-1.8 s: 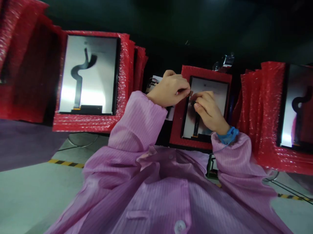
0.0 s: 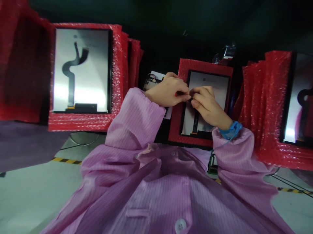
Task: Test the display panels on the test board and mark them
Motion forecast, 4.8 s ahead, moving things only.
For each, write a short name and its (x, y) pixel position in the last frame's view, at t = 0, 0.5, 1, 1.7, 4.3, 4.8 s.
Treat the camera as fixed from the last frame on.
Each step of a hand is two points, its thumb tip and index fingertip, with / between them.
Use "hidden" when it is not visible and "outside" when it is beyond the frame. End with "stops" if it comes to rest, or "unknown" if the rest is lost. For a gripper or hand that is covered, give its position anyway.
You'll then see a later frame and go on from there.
display panel with black ribbon cable: (205, 105) (206, 106) (207, 110) (213, 112) (186, 86) (189, 88)
left hand: (190, 97)/(184, 101) (193, 96)/(185, 96) (164, 113)/(166, 104) (176, 122)/(180, 112) (149, 93)/(167, 88) unknown
right hand: (191, 101)/(189, 106) (190, 101)/(187, 103) (207, 96)/(194, 88) (216, 128)/(222, 118) (179, 130)/(225, 91) (184, 98)/(181, 83)

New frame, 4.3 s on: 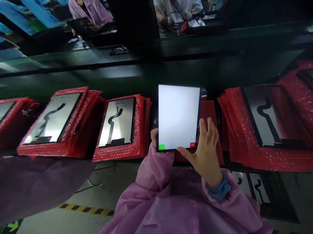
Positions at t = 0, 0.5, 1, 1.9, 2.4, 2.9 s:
right hand: (176, 146)/(196, 118) (176, 125)/(172, 118) (203, 121)/(201, 109) unknown

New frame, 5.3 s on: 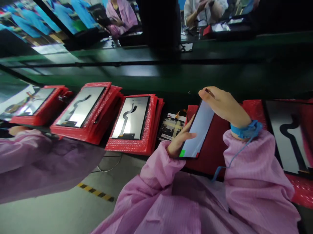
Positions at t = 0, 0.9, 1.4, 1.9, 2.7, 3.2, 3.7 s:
display panel with black ribbon cable: (198, 129) (205, 130) (210, 133) (210, 131) (204, 135) stops
orange flex test cable: (182, 111) (182, 111) (182, 111) (182, 111) (186, 120) hidden hidden
right hand: (199, 93)/(201, 93) (208, 100)/(211, 97) (218, 104)/(225, 91) (228, 111)/(233, 99) (190, 124)/(190, 126) (190, 127)/(189, 130) (187, 125)/(190, 130)

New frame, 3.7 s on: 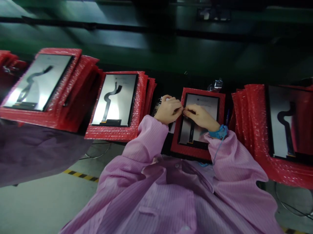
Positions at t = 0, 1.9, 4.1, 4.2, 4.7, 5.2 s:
display panel with black ribbon cable: (199, 121) (284, 127) stops
display panel with black ribbon cable: (114, 99) (112, 103) (203, 119) (200, 119) stops
red bubble-wrap sleeve: (115, 106) (114, 109) (193, 130) (193, 129) (195, 126) (196, 124)
left hand: (181, 107)/(179, 112) (98, 108)/(91, 114) (186, 136)/(181, 126) (186, 136)/(181, 128) (178, 109)/(177, 106) (177, 92)/(170, 78)
right hand: (183, 111)/(186, 117) (202, 98)/(200, 95) unknown

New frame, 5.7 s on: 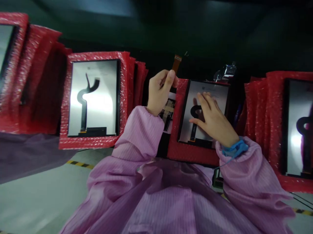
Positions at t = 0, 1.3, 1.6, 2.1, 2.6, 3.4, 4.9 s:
display panel with black ribbon cable: (204, 114) (201, 114) (201, 114) (201, 114) (201, 115) (203, 118) (186, 138)
orange flex test cable: (175, 68) hidden hidden hidden hidden (174, 94) (174, 94)
left hand: (175, 69)/(176, 83) (184, 97)/(182, 101) (187, 106)/(185, 109) (188, 107)/(187, 109) (190, 107)/(188, 107) (164, 124)/(167, 118) (171, 109)/(181, 106)
right hand: (190, 120)/(195, 93) (194, 109)/(196, 115) (193, 111)/(195, 116) (192, 111)/(195, 116) (191, 111)/(194, 115) (206, 103)/(202, 96) (183, 182)/(198, 137)

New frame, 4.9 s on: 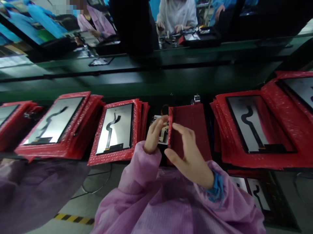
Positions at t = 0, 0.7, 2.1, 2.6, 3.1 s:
display panel with black ribbon cable: (170, 130) (168, 116) hidden (172, 118) (172, 118)
right hand: (169, 148)/(174, 126) (176, 142)/(186, 126) (177, 121)/(184, 103) (166, 129)/(178, 109) (171, 133)/(178, 113)

